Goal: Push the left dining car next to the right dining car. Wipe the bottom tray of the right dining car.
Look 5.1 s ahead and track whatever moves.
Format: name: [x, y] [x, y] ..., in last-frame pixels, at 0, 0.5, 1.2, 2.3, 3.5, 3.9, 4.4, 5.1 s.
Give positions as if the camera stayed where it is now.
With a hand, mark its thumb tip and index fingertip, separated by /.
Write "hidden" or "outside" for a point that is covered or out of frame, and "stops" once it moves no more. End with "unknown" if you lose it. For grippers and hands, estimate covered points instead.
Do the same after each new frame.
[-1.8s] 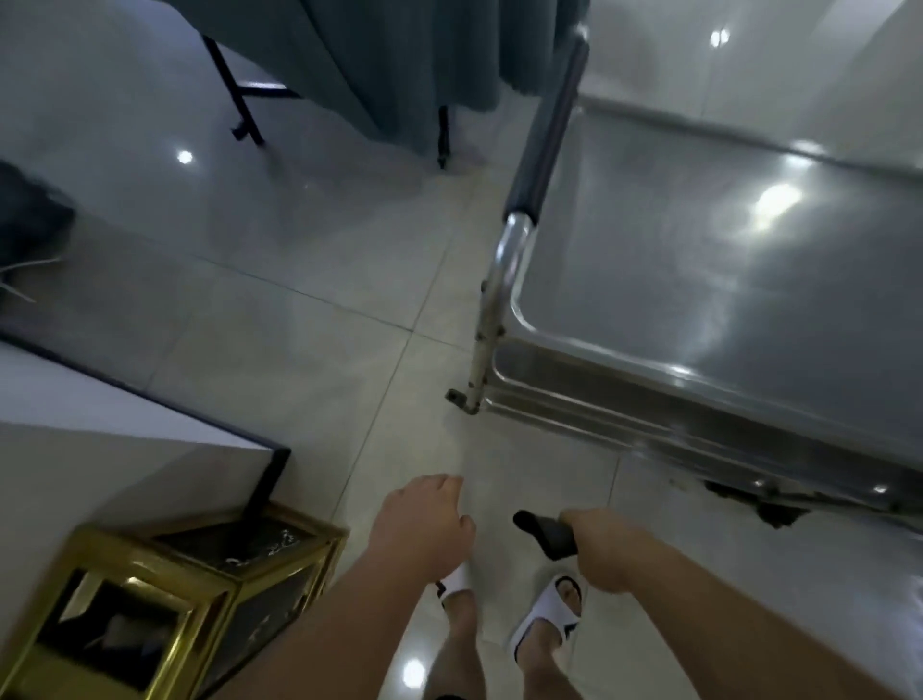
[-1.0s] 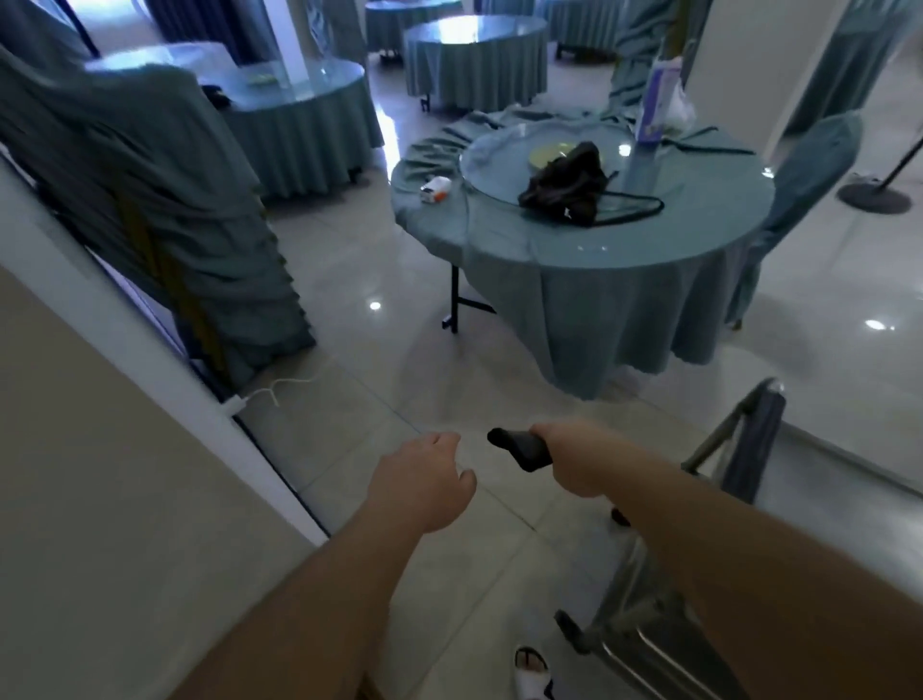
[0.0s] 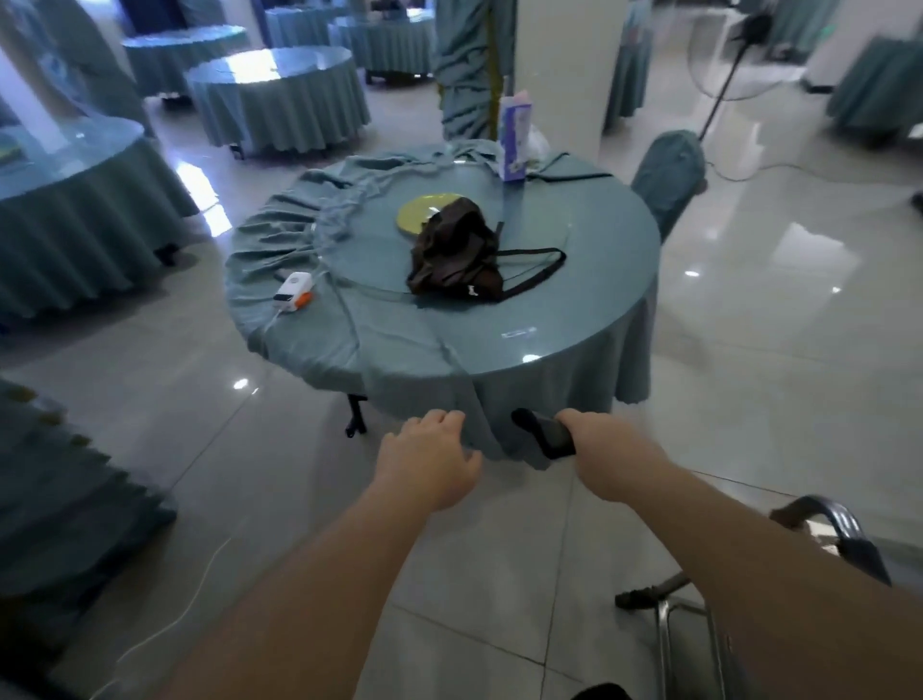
dark cleaning cloth: [547, 433] [645, 322] [772, 281] outside outside outside outside outside
left hand: [480, 447]/[460, 411] [597, 326]/[585, 305] [725, 259]/[725, 248] outside outside outside outside outside
right hand: [582, 449]/[566, 436] [679, 337]/[658, 328] [801, 295]/[785, 285] outside outside outside outside outside

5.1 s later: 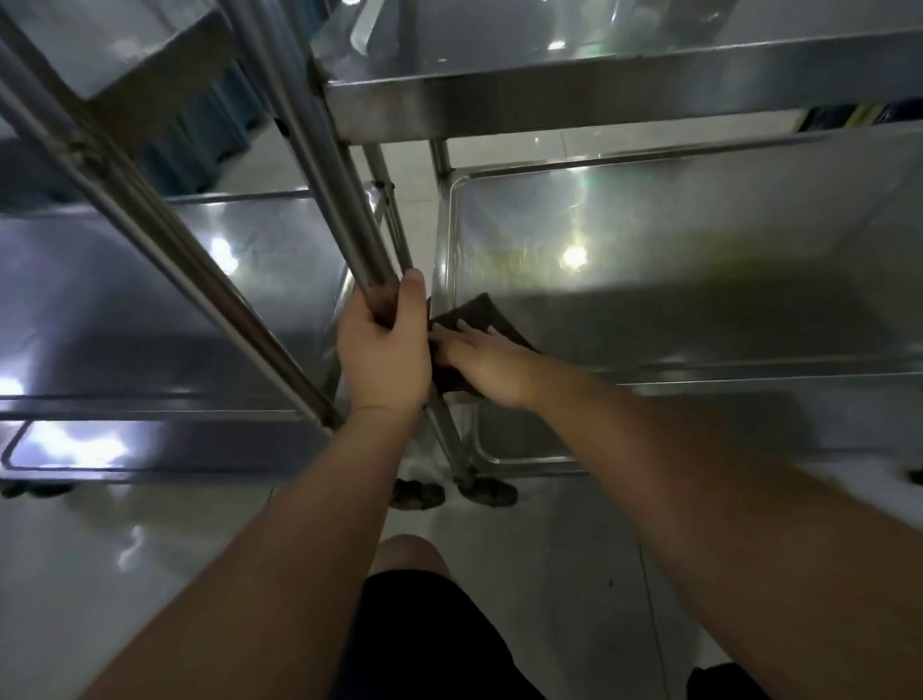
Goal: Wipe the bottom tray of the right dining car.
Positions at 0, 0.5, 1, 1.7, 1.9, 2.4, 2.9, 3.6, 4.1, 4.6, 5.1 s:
dark cleaning cloth: [473, 341] [625, 280] [533, 311] [466, 214] [464, 266] [544, 298] [558, 340] [537, 364] [701, 361] [846, 357] outside
left hand: [411, 272]/[419, 292] [415, 291]/[419, 318] [409, 295]/[406, 329] [411, 300]/[405, 331] [410, 299]/[405, 325] [412, 297]/[407, 327] [417, 300]/[407, 319] [413, 302]/[412, 315] [445, 401]/[412, 398] [678, 416]/[672, 382] [869, 426]/[866, 342]
right hand: [440, 371]/[420, 349] [583, 277]/[608, 247] [511, 338]/[493, 297] [432, 222]/[427, 207] [435, 285]/[416, 270] [508, 305]/[501, 277] [526, 365]/[506, 329] [506, 403]/[482, 356] [665, 391]/[640, 345] [813, 371]/[778, 344] outside

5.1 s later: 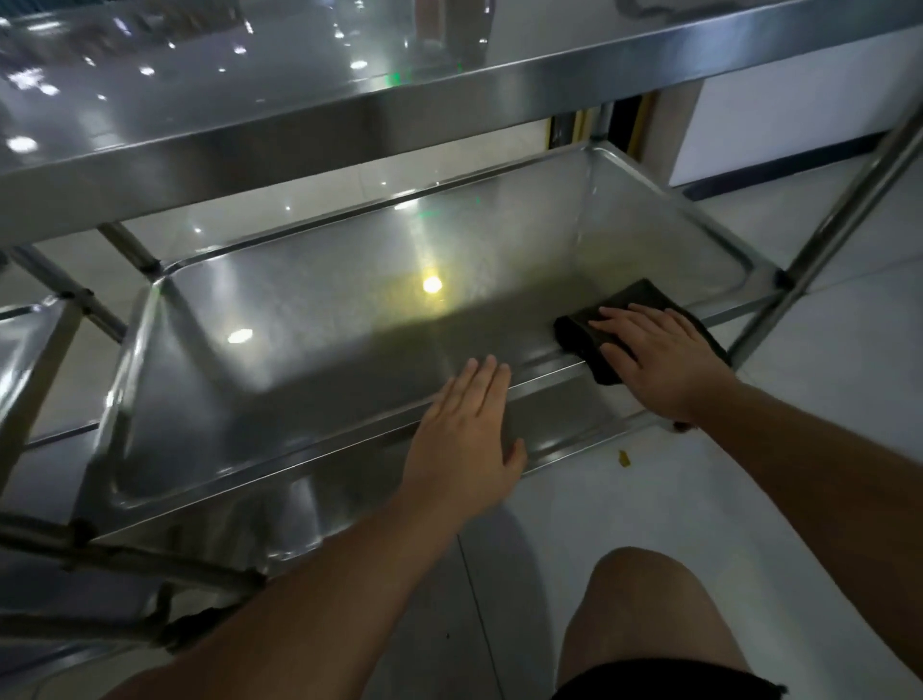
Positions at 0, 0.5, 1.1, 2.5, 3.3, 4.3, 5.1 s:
dark cleaning cloth: [630, 331] [707, 297] [682, 232] [622, 224] [558, 224] [599, 282] [556, 298]
left hand: [521, 434]/[502, 358] [574, 417]/[544, 332] [572, 429]/[548, 339] [563, 435]/[542, 348] [559, 441]/[544, 355] [562, 422]/[543, 330] [257, 405]/[219, 387]
right hand: [607, 344]/[595, 324] [685, 297]/[677, 281] [644, 221]/[643, 204] [586, 223]/[595, 201] [527, 231]/[523, 205] [561, 280]/[567, 252] [514, 290]/[538, 267]

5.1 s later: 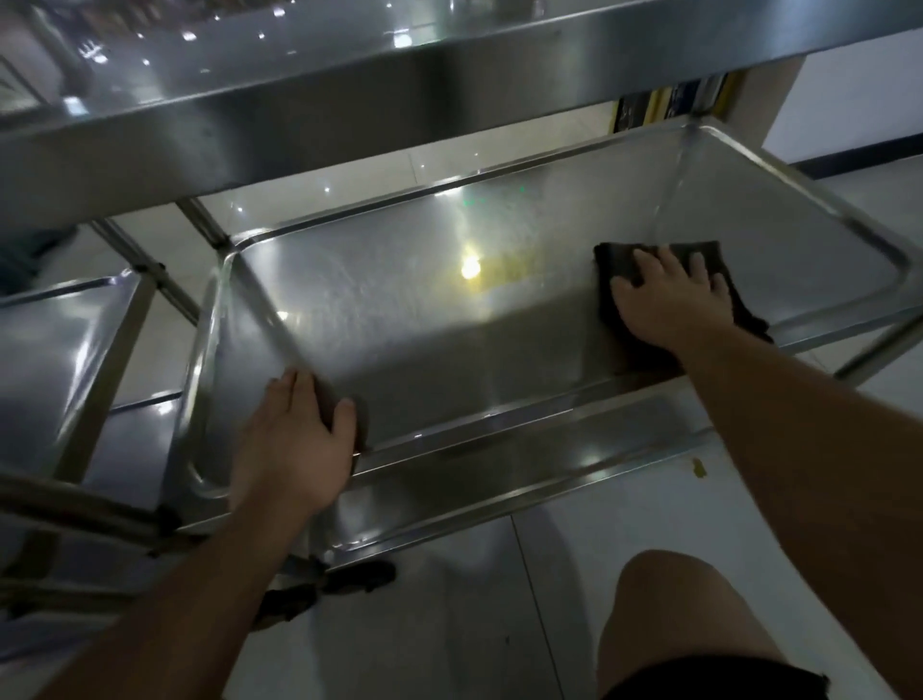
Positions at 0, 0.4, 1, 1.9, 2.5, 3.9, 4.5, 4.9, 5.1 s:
dark cleaning cloth: [668, 293] [423, 351] [539, 239] [447, 284] [418, 377] [449, 577] [351, 458] [348, 508] [410, 503]
left hand: [342, 396]/[300, 373] [334, 403]/[299, 368] [342, 403]/[304, 367] [342, 405]/[301, 366] [316, 395]/[299, 369] [366, 612]/[361, 545] [324, 623]/[319, 602] [302, 539]/[297, 531] [303, 541]/[304, 551]
right hand: [622, 281]/[645, 256] [387, 382]/[373, 341] [498, 239]/[512, 217] [401, 294]/[414, 258] [370, 401]/[382, 345] [472, 555]/[430, 544] [385, 468]/[373, 442] [325, 543]/[310, 515] [393, 532]/[383, 499]

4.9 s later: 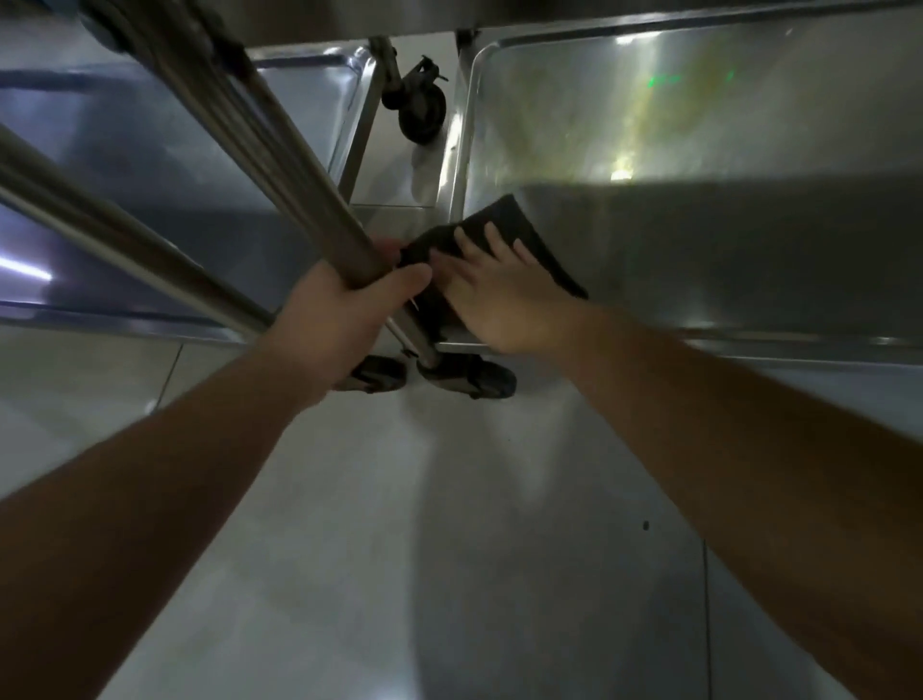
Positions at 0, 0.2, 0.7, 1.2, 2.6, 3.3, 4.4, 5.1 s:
dark cleaning cloth: [486, 267] [589, 290] [488, 220] [506, 164] [477, 161] [583, 313] outside outside
left hand: [422, 266]/[412, 260] [420, 274]/[418, 290] [417, 277]/[410, 292] [415, 285]/[401, 295] [416, 283]/[411, 300] [404, 345]/[372, 322] [792, 419]/[831, 315] outside
right hand: [443, 302]/[427, 260] [554, 320]/[539, 275] [441, 238]/[439, 194] [460, 167]/[476, 132] [435, 180]/[436, 144] [550, 363]/[523, 306] outside outside

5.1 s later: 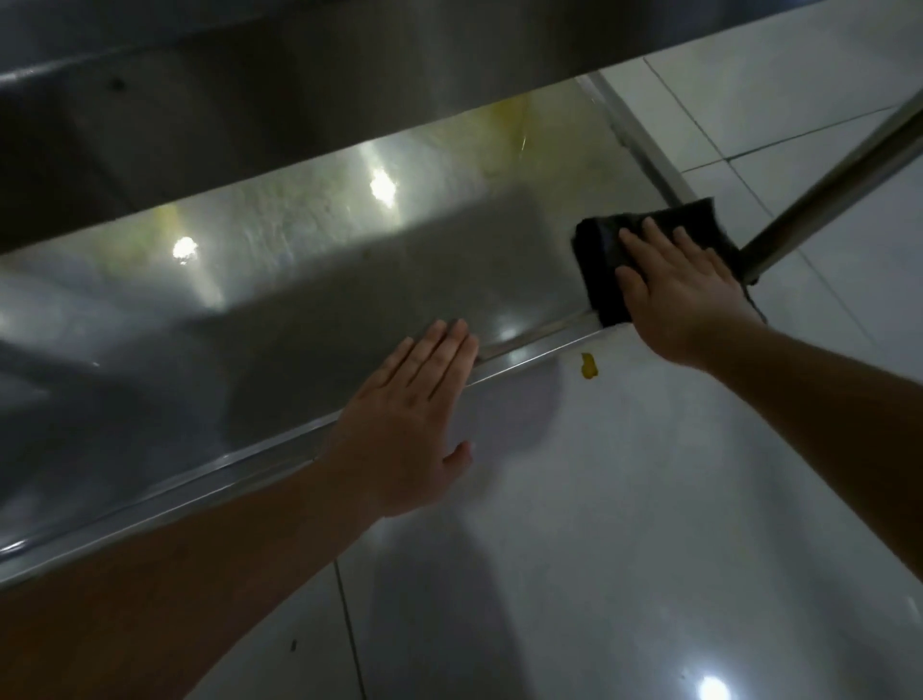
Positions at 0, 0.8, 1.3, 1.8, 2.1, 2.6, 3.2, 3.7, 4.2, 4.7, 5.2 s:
dark cleaning cloth: [659, 264] [650, 194] [582, 292] [580, 140] [615, 193] [617, 163] [549, 285] [569, 204] [537, 222] [149, 324] [378, 268]
left hand: [468, 438]/[461, 335] [464, 446]/[460, 341] [461, 446]/[461, 343] [462, 450]/[462, 343] [458, 447]/[456, 345] [456, 450]/[455, 346] [457, 453]/[453, 350] [456, 443]/[460, 338] [201, 467]/[167, 404] [57, 493]/[30, 452] outside
right hand: [622, 266]/[629, 226] [603, 179]/[616, 146] [543, 314]/[535, 264] [545, 144]/[555, 111] [565, 187]/[586, 154] [575, 161]/[587, 126] [508, 300]/[514, 248] [517, 196]/[547, 165] [483, 210]/[515, 178] [86, 357]/[104, 301] [320, 260]/[377, 229]

